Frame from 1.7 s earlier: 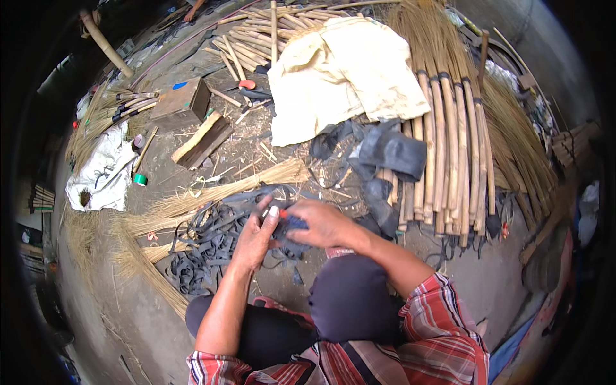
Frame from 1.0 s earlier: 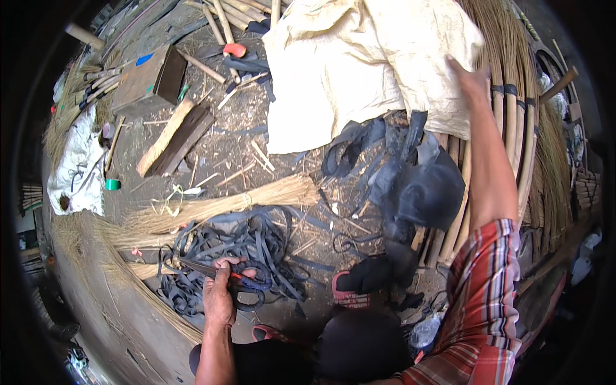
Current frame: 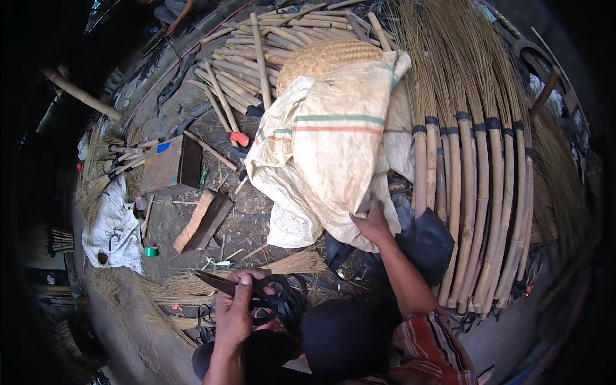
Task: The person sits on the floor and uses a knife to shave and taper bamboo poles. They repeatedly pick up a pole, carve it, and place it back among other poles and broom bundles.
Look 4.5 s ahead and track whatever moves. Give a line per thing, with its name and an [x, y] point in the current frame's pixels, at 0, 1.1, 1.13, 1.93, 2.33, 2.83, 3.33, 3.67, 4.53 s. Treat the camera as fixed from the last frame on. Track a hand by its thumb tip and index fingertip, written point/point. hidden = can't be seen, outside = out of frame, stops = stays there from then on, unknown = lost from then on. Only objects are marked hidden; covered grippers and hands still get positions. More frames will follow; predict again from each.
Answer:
scissors with dark wrapped handles: [248, 294] [268, 195] [270, 197] [264, 152] hidden hidden hidden hidden hidden
cream woven sack with stripes: [332, 149] [471, 172] [471, 172] [340, 154] [361, 144] [301, 102] [201, 165] [201, 211] [210, 183]
round woven bamboo tray: [322, 60] [322, 60] [322, 60] [322, 60] [328, 66] outside [81, 200] [89, 217] [117, 183]
left hand: [244, 274]/[259, 277] [272, 180]/[282, 183] [272, 178]/[283, 182] [282, 140]/[277, 147] [310, 133]/[312, 137] [175, 127]/[177, 119] [154, 258]/[156, 251] [156, 277]/[158, 269] [162, 254]/[163, 246]
right hand: [351, 213]/[371, 192] [562, 160]/[563, 160] [562, 163]/[561, 166] [392, 162]/[410, 144] [382, 164]/[405, 160] [351, 67]/[360, 62] [149, 247]/[145, 216] [187, 260]/[178, 198] [249, 195]/[232, 169]

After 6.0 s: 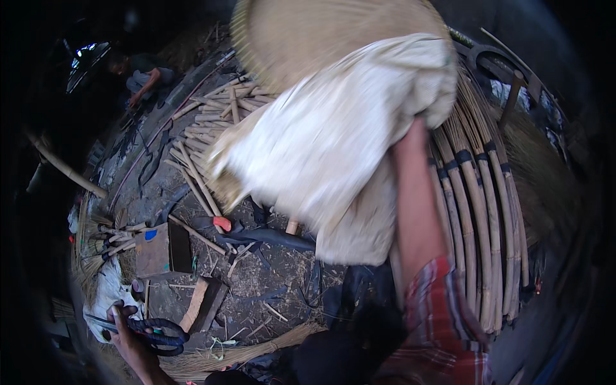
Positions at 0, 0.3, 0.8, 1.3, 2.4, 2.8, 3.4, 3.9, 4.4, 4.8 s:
scissors with dark wrapped handles: [140, 331] [158, 333] [188, 330] [197, 317] [192, 345] [175, 359] [195, 303] [228, 314] [254, 307] [261, 304]
cream woven sack with stripes: [342, 144] [405, 79] [395, 96] [247, 141] [261, 260] [223, 314] [448, 65] stops
round woven bamboo tray: [332, 34] [366, 35] [420, 42] [465, 56] stops
left hand: [111, 308]/[118, 303] [131, 311]/[139, 308] [168, 310]/[177, 310] [196, 300]/[158, 283] [185, 329]/[186, 317] [151, 340]/[154, 325] [174, 280]/[190, 280] [216, 300]/[234, 297] [246, 293]/[260, 297] [256, 289]/[267, 294]
right hand: [417, 96]/[408, 95] [441, 72]/[454, 78] [423, 110]/[488, 106] [240, 186]/[243, 175] [263, 270]/[268, 262] [244, 316]/[216, 301] [372, 223]/[373, 212] [259, 329]/[249, 305] [322, 256]/[333, 241] [403, 214]/[412, 194]

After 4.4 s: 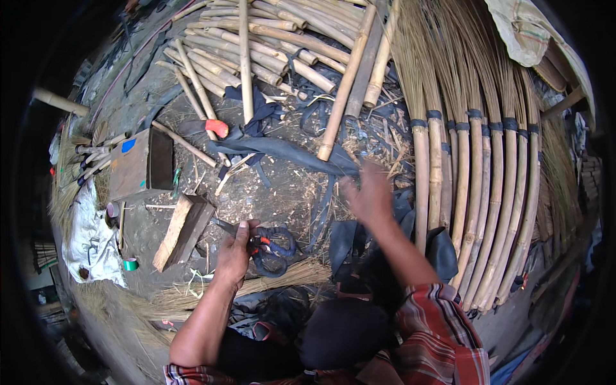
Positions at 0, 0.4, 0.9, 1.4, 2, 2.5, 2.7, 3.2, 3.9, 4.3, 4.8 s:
scissors with dark wrapped handles: [254, 242] [262, 238] [301, 213] [299, 207] stops
long black rubber sheet: hidden [397, 76] [397, 76] [397, 76] [397, 76] [396, 77] [397, 78] [377, 174] [381, 181] [386, 168] [384, 141]
left hand: [243, 220]/[258, 225] [256, 216]/[267, 222] [301, 197]/[289, 203] [340, 191]/[306, 163] [357, 207]/[313, 171] [358, 209]/[312, 174] [358, 209]/[313, 174] [343, 214]/[311, 171] [350, 202]/[311, 169] stops
right hand: [345, 183]/[361, 166] [436, 157]/[451, 139] [407, 139]/[408, 132] [392, 115]/[400, 113] [370, 145]/[374, 149] [391, 93]/[390, 88] [393, 96]/[389, 90] [386, 200]/[379, 189] [389, 98]/[390, 93] [388, 94]/[386, 90] [401, 153]/[394, 143]

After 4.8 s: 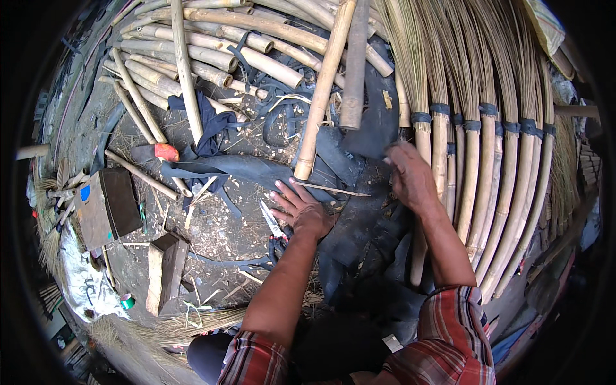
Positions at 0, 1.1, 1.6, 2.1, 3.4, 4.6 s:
bamboo pole: [324, 89] [324, 89] [324, 89] [324, 89] [327, 175] [141, 316]
long black rubber sheet: [373, 140] [358, 206] [335, 197] [373, 248] [404, 152] [404, 152]
tied straw bundle: [217, 322] [217, 322] [217, 322] [217, 322] [217, 322] [206, 341]
left hand: [340, 212]/[286, 182] [316, 207]/[292, 195] [316, 240]/[325, 238] [359, 307]/[359, 297] [266, 249]/[263, 245] [197, 348]/[193, 339]
right hand: [397, 166]/[389, 155] [371, 321]/[362, 313] [380, 251]/[371, 245] [381, 222]/[368, 229] [349, 249]/[355, 232] [287, 295]/[273, 284]

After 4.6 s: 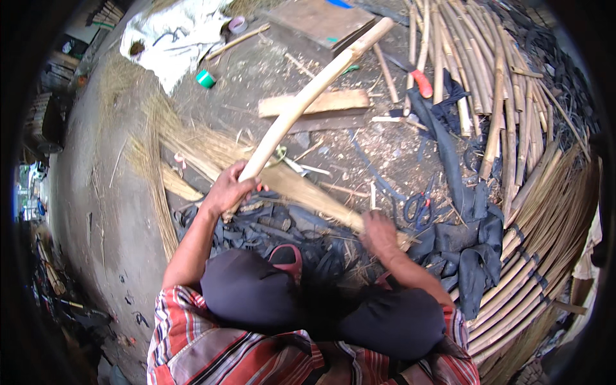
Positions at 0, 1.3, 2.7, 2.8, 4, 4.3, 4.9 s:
bamboo pole: [308, 94] [223, 158] [158, 144] [159, 142] [190, 146] [189, 148] [207, 143]
large knife with orange handle: [414, 72] [412, 72] [275, 117] [275, 111] [304, 101] [312, 96] [320, 96]
tied straw bundle: [294, 188] [287, 171] stops
left hand: [257, 182]/[259, 172] [48, 203]/[56, 191] [47, 244]/[60, 245] [46, 243]/[60, 245] [44, 248]/[60, 251] [42, 239]/[60, 256] [39, 240]/[57, 266]
right hand: [363, 236]/[367, 218] [415, 89]/[427, 86] [309, 143]/[315, 139] [309, 143]/[315, 138] [320, 142]/[327, 140] stops

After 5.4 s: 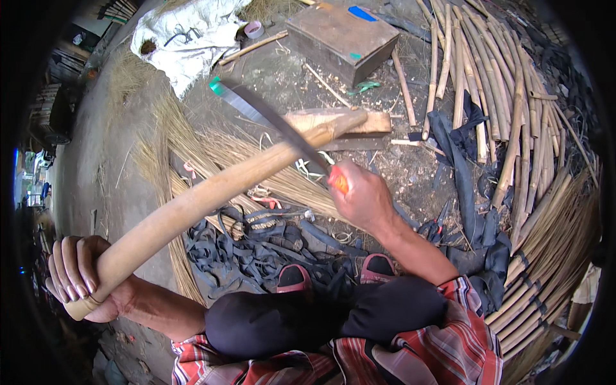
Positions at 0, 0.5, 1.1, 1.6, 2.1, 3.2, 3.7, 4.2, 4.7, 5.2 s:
bamboo pole: [217, 191] [207, 190] [215, 201] [162, 153] [170, 183] [476, 336] [497, 305] [493, 264] [462, 296] [446, 307]
large knife with orange handle: [298, 146] [343, 125] [345, 138] [382, 125] [384, 149] [367, 185] stops
left hand: [50, 274]/[72, 302] [51, 318]/[61, 298] [53, 320]/[83, 338] [136, 192]/[136, 152] [111, 184]/[134, 173] [367, 183]/[366, 186] [340, 169]/[340, 175] [320, 173]/[321, 179] [339, 177]/[335, 183] [315, 183]/[310, 190]
right hand: [337, 178]/[343, 172] [353, 175]/[359, 170] [353, 180]/[359, 174] [384, 171]/[388, 167] [381, 183]/[391, 172] [451, 343]/[457, 346] [470, 322]/[478, 323] [462, 296]/[467, 298] [463, 300]/[477, 296] [497, 233]/[507, 237]

